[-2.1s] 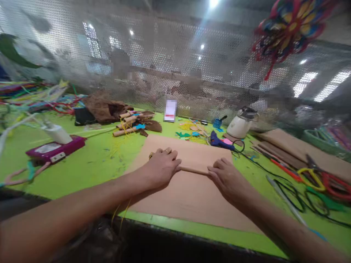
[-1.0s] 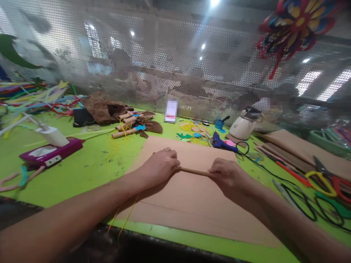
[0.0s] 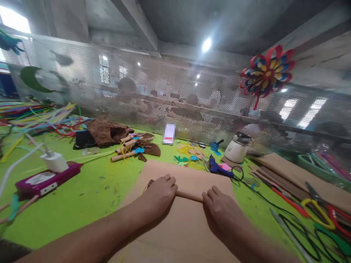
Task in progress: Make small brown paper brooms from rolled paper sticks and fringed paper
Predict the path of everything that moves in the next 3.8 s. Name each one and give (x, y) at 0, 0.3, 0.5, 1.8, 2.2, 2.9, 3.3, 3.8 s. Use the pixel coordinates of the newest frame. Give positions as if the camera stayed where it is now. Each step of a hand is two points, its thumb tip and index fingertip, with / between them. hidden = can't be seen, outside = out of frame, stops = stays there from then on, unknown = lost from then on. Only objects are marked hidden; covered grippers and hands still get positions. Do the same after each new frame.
small brown paper broom with rolled handle: (182, 194) (181, 194) (180, 194) (182, 174) (184, 167) (181, 169) (183, 170) (187, 177)
left hand: (172, 192)/(173, 195) (173, 191)/(172, 195) (173, 190)/(173, 194) (178, 173)/(185, 171) (190, 175)/(192, 183) (188, 171)/(186, 175) (189, 170)/(187, 174) (190, 174)/(191, 176)
right hand: (206, 204)/(204, 205) (204, 203)/(205, 206) (203, 203)/(204, 204) (203, 194)/(199, 178) (207, 190)/(198, 174) (194, 199)/(188, 179) (190, 203)/(190, 181) (194, 193)/(194, 205)

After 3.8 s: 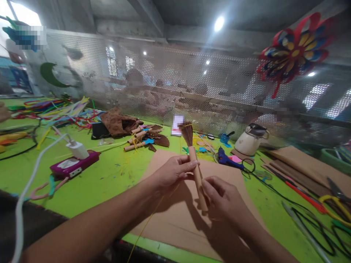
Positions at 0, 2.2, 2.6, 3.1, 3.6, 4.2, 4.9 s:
small brown paper broom with rolled handle: (195, 167) (204, 194) (206, 200) (211, 205) (207, 200) (205, 190) (208, 195)
yellow rubber band: (185, 125) (243, 178) (247, 186) (253, 198) (298, 182) hidden hidden
left hand: (199, 164)/(199, 166) (195, 201)/(203, 202) (196, 207)/(203, 209) (194, 213)/(204, 213) (198, 209)/(204, 210) (193, 200)/(202, 203) (197, 205)/(203, 208)

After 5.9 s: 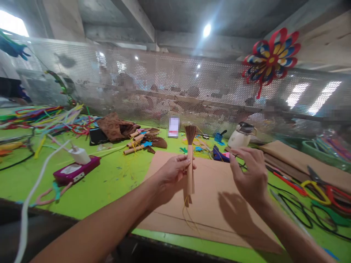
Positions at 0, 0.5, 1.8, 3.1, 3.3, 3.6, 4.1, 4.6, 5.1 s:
small brown paper broom with rolled handle: (190, 161) (189, 160) (189, 164) (190, 165) (190, 166) (193, 166) (195, 169) stops
blue hot glue gun: (219, 156) (219, 156) (219, 156) (243, 142) (229, 161) (224, 160) (226, 158) stops
left hand: (195, 161)/(194, 162) (195, 160)/(193, 162) (195, 165)/(192, 166) (195, 166)/(192, 167) (196, 167)/(193, 166) (199, 168)/(196, 169) (200, 171)/(200, 171) (201, 170)/(203, 168) (201, 170)/(204, 169)
right hand: (227, 159)/(226, 154) (187, 178)/(192, 189) (208, 161)/(210, 174) (240, 149)/(235, 155) (235, 165)/(229, 174) (230, 164)/(227, 176) (230, 162)/(227, 173) (230, 163)/(227, 172) (230, 164)/(230, 173)

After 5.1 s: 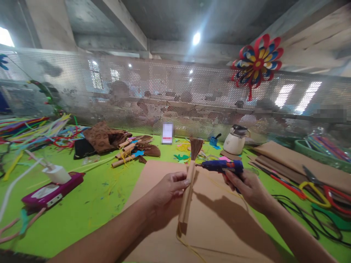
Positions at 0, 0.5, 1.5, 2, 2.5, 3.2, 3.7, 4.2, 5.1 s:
blue hot glue gun: (223, 167) (223, 169) (223, 171) (226, 165) (223, 166) (220, 170) (221, 169) (221, 175) (217, 183)
left hand: (195, 183)/(198, 181) (194, 183)/(196, 181) (195, 185)/(197, 181) (195, 182)/(198, 181) (195, 183)/(197, 181) (193, 181)/(196, 178) (193, 181)/(194, 180) (192, 179)/(193, 178) (191, 180)/(190, 179)
right hand: (226, 173)/(227, 183) (227, 175)/(228, 186) (227, 175)/(227, 187) (229, 170)/(228, 181) (226, 171)/(225, 182) (225, 177)/(224, 186) (225, 175)/(227, 185) (226, 181)/(235, 195) (222, 189)/(229, 200)

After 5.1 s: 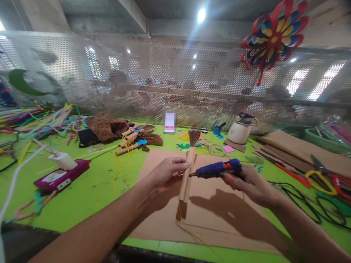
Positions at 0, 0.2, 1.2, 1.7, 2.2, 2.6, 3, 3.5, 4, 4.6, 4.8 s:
blue hot glue gun: (219, 169) (220, 170) (221, 165) (220, 176) (220, 176) (220, 172) (222, 175) (222, 172) (223, 169) (222, 175) (222, 177)
right hand: (224, 176)/(231, 186) (225, 176)/(233, 186) (226, 173)/(231, 181) (226, 184)/(234, 191) (225, 184)/(232, 192) (224, 180)/(228, 188) (227, 183)/(232, 190) (227, 180)/(233, 188) (228, 177)/(233, 186) (227, 184)/(236, 192) (228, 186)/(231, 192)

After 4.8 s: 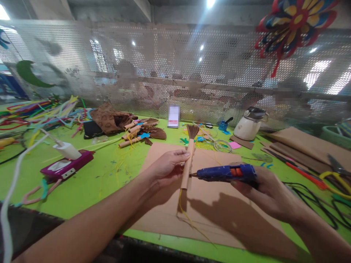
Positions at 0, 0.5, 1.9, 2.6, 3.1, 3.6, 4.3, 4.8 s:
blue hot glue gun: (228, 174) (230, 175) (231, 179) (231, 177) (232, 181) (230, 181) (229, 180) (227, 177)
right hand: (234, 183)/(237, 190) (236, 185)/(240, 191) (238, 189)/(240, 194) (236, 187)/(242, 194) (238, 191)/(238, 195) (237, 192)/(231, 188) (236, 191)/(233, 191) (234, 189)/(232, 188)

